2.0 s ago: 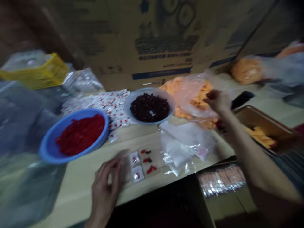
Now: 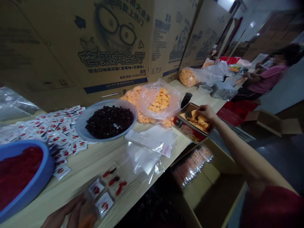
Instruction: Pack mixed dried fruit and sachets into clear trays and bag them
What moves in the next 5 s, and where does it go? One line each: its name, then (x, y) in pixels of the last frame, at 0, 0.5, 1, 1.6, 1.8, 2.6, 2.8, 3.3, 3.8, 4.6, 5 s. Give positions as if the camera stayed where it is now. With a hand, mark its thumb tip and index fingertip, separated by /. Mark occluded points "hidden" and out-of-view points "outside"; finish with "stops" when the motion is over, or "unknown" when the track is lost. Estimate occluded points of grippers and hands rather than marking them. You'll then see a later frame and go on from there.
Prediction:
clear compartment tray: (102, 196) (102, 196) (102, 196) (102, 196) (102, 196) (102, 196) (102, 196) (102, 196) (98, 202) (101, 218) (106, 223)
orange mango piece: (87, 221) (87, 221) (87, 221) (87, 221) (87, 221) (87, 221) (87, 221) (87, 221) (84, 226) outside outside
orange mango piece: (194, 114) (106, 176) (79, 218) (68, 227) outside outside outside outside (66, 222) outside outside
clear plastic tray lid: hidden outside outside outside outside outside outside outside (83, 210) outside outside
right hand: (194, 109)/(196, 112) (106, 177)/(108, 173) (84, 218)/(77, 227) outside (83, 206)/(53, 223) (99, 216)/(96, 192) (99, 216)/(96, 194) outside (111, 190)/(116, 173) (103, 201)/(113, 170) (107, 200)/(109, 176)

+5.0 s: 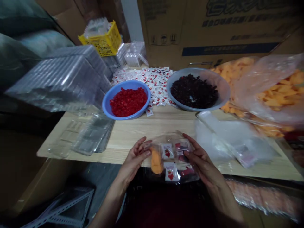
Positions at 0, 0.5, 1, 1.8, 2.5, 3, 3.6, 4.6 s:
clear compartment tray: (170, 160) (169, 165) (154, 148) (161, 146) (181, 152) (184, 150) (203, 147) (221, 144)
orange mango piece: (157, 168) (152, 171) (143, 160) (152, 159) (171, 164) (175, 160) (197, 160) hidden
orange mango piece: (155, 156) (153, 159) (140, 150) (147, 147) (166, 154) (170, 148) (192, 146) hidden
clear plastic tray lid: (170, 158) (170, 164) (155, 147) (162, 144) (182, 151) (185, 149) (205, 145) (224, 143)
clear cellophane bag: hidden hidden (226, 138) (221, 141) (199, 145) (189, 148) (203, 146) (223, 144)
left hand: (151, 151)/(148, 138) (159, 162)/(158, 155) (146, 152)/(146, 146) (154, 149)/(152, 139) (176, 156)/(169, 144) (179, 151)/(177, 148) (203, 148)/(198, 144) (209, 159)/(202, 155)
right hand: (186, 151)/(185, 135) (186, 155)/(186, 137) (206, 151)/(206, 150) (201, 143)/(203, 147) (203, 140)/(203, 143) (198, 139)/(195, 143) (221, 150)/(215, 150) (215, 155)/(209, 157)

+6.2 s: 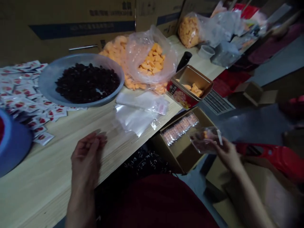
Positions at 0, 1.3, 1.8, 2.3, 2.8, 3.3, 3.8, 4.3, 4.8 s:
clear compartment tray: hidden hidden hidden hidden (55, 192) (52, 199) (69, 192) (72, 173) (40, 198)
clear compartment tray: hidden hidden hidden hidden (54, 196) (47, 206) hidden hidden hidden
left hand: (100, 138)/(95, 134) outside outside unknown

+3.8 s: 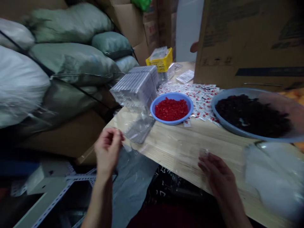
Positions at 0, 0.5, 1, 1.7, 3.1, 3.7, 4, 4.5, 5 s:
clear compartment tray: (195, 166) (203, 158) (203, 158) (201, 142) stops
clear compartment tray: (123, 130) (117, 124) (119, 122) stops
red dried fruit piece: hidden hidden hidden hidden (167, 105) (202, 134) (210, 143) (207, 138) (207, 138)
dark dried fruit piece: hidden hidden hidden hidden hidden (265, 113) (225, 136) (211, 141) (211, 141)
left hand: (119, 132)/(119, 134) (127, 123)/(126, 123) (174, 159)/(173, 136) (178, 123)/(179, 118) (169, 105)/(168, 106) (203, 136)/(204, 136) (211, 145)/(212, 146) (170, 117)/(168, 116) (176, 110)/(174, 110)
right hand: (206, 160)/(209, 156) (223, 156)/(225, 154) (228, 154)/(236, 152) (225, 166)/(223, 157) (237, 111)/(232, 107) (260, 126)/(260, 114) (225, 138)/(225, 138) (222, 139)/(215, 136) (255, 121)/(252, 119)

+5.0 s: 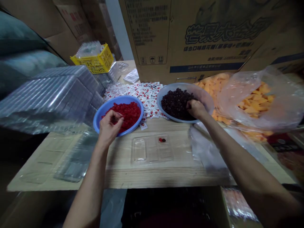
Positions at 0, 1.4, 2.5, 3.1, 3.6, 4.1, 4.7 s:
red dried fruit piece: (121, 117) (164, 149) stops
dark dried fruit piece: (188, 106) (167, 148) stops
red dried fruit piece: hidden (122, 117) (117, 114) (165, 155) stops
dark red dried fruit piece: hidden (193, 116) (159, 124) (168, 156) (171, 157) stops
small white and red sachet: (143, 125) (143, 125) (143, 125) (143, 125) (146, 126) (153, 144) hidden
left hand: (124, 119)/(122, 120) (123, 118)/(122, 119) (117, 114)/(118, 115) (168, 155)/(169, 156) (150, 134)/(154, 129) (152, 142)/(157, 142) (157, 149)/(159, 145)
right hand: (189, 109)/(187, 108) (194, 119)/(191, 117) (160, 127)/(159, 125) (171, 157)/(168, 159) (168, 138)/(164, 135) unknown

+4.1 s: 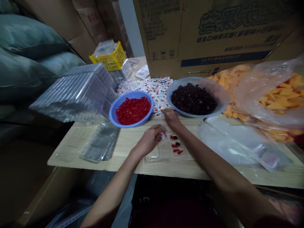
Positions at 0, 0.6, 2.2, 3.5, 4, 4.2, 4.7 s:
small white and red sachet: hidden (168, 140) (165, 149) stops
orange mango piece: hidden hidden hidden hidden hidden outside (156, 146)
left hand: (161, 134)/(166, 135) (166, 140)/(168, 137) (166, 139)/(165, 132) unknown

